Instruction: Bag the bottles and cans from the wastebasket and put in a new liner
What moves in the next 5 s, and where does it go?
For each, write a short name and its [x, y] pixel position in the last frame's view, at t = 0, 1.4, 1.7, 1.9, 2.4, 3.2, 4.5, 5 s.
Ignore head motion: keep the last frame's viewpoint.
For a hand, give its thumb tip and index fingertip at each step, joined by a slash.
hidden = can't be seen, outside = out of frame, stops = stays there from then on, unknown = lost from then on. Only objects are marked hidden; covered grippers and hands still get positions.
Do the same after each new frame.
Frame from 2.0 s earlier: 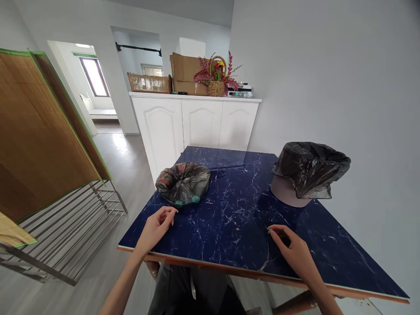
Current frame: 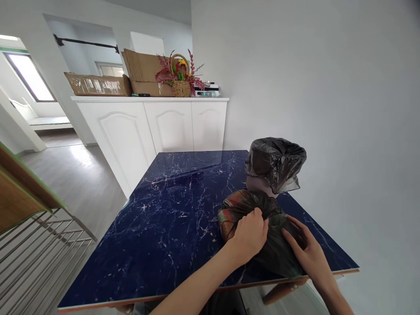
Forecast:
loose black plastic bag: [262, 233] [272, 233] [269, 232] [267, 233] [255, 232] [203, 208] [201, 213] [203, 215]
left hand: [266, 221]/[262, 221] [179, 231]/[179, 232] [180, 229]/[178, 230] [179, 230]/[178, 230] [179, 230]/[179, 232] [178, 208]/[178, 205] [182, 232]/[185, 241] [175, 228]/[185, 211]
right hand: [284, 230]/[286, 218] [298, 215]/[295, 216] [297, 216]/[294, 216] [293, 217]/[292, 217] [276, 219]/[275, 207] [220, 188]/[221, 186] [216, 204]/[217, 218] [222, 193]/[221, 204]

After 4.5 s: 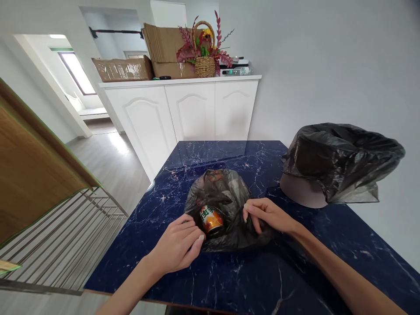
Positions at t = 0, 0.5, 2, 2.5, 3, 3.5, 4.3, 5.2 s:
loose black plastic bag: [223, 212] [226, 215] [215, 213] [221, 207] [218, 204] [218, 204] [217, 201] [216, 204]
orange soda can: [211, 220] [210, 218] [152, 179] stops
clear water bottle with teal cap: hidden hidden [215, 208] [222, 209] [170, 165] [126, 195] [128, 183] [128, 183]
clear water bottle with teal cap: hidden hidden [227, 174] [227, 174] [227, 174] [227, 174] [227, 174] [153, 195]
left hand: [201, 235]/[203, 244] [192, 225]/[204, 208] [174, 199]/[177, 193] [213, 215]/[227, 201] [183, 183]/[176, 166] [141, 203]/[128, 194] [208, 211]/[228, 206] [132, 207]/[136, 191]
right hand: [244, 207]/[243, 223] [252, 192]/[249, 205] [242, 198]/[247, 215] [253, 228]/[267, 238] [257, 232]/[265, 240] [243, 208]/[256, 220] [240, 226]/[240, 217] [238, 227]/[235, 214]

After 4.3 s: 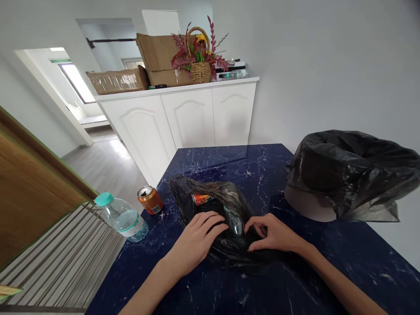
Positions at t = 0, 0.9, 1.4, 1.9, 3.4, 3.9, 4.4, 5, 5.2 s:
loose black plastic bag: [220, 219] [219, 223] [216, 224] [217, 223] [220, 226] [222, 225] [221, 226] [222, 231] [226, 235]
clear water bottle with teal cap: [234, 220] [145, 242] [100, 253] [102, 249] stops
orange soda can: [202, 199] [202, 199] [202, 199] [202, 199] hidden [93, 288] [100, 275] [96, 281] [96, 281]
left hand: [211, 235]/[232, 230] [126, 246]/[131, 223] [102, 248]/[87, 248] [156, 262]/[161, 245] unknown
right hand: [246, 249]/[246, 237] [244, 249]/[240, 232] [242, 248]/[239, 235] [242, 247]/[239, 234] [245, 224]/[245, 218] [245, 224]/[245, 220] [245, 225]/[243, 219] [257, 220]/[256, 220] [260, 237]/[258, 223]

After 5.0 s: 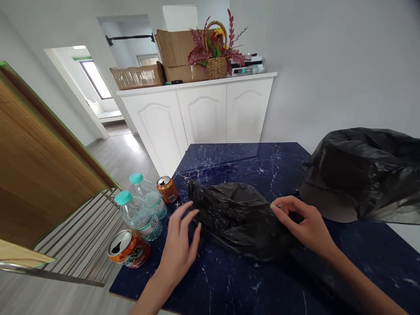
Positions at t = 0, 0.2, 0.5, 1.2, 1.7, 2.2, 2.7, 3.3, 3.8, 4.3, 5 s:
loose black plastic bag: [238, 218] [241, 222] [244, 214] [254, 255] [264, 266] [259, 255] [248, 230] [253, 250] [271, 258] [244, 235] [244, 235]
left hand: [197, 226]/[199, 210] [199, 196]/[198, 180] [191, 168]/[195, 165] [190, 307]/[206, 298] [240, 195]/[241, 197] [243, 186]/[241, 190] [215, 205]/[217, 190] [215, 296]/[223, 248] [201, 245]/[198, 223] [194, 255]/[219, 241] [207, 262]/[217, 238]
right hand: [273, 209]/[272, 210] [276, 225]/[274, 213] [310, 214]/[296, 195] [331, 255]/[318, 256] [337, 270]/[310, 248] [330, 269]/[317, 232] [276, 303]/[260, 246] [329, 306]/[306, 283] [251, 308]/[231, 294] [242, 233]/[231, 210] [227, 244]/[219, 219]

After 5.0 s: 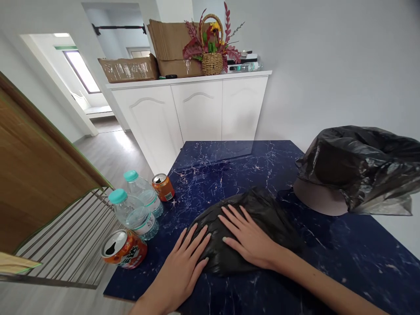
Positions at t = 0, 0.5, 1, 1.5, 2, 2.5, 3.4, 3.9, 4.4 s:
loose black plastic bag: [241, 231] [236, 235] [236, 266] [239, 259] [236, 251] [242, 248] [242, 246] [240, 246] [243, 259]
left hand: [206, 259]/[216, 235] [196, 309]/[199, 253] unknown
right hand: [225, 241]/[217, 216] [244, 241]/[235, 215] [201, 314]/[190, 279] [248, 230]/[257, 203] [238, 273]/[232, 234] [270, 279]/[252, 259] [248, 253]/[241, 229] [250, 253]/[243, 228] [261, 256]/[265, 256]

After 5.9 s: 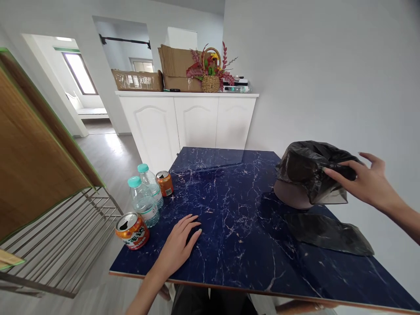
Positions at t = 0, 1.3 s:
mauve wastebasket with black liner: [310, 174] [233, 193]
right hand: [325, 168]/[334, 167] [254, 206]/[266, 164]

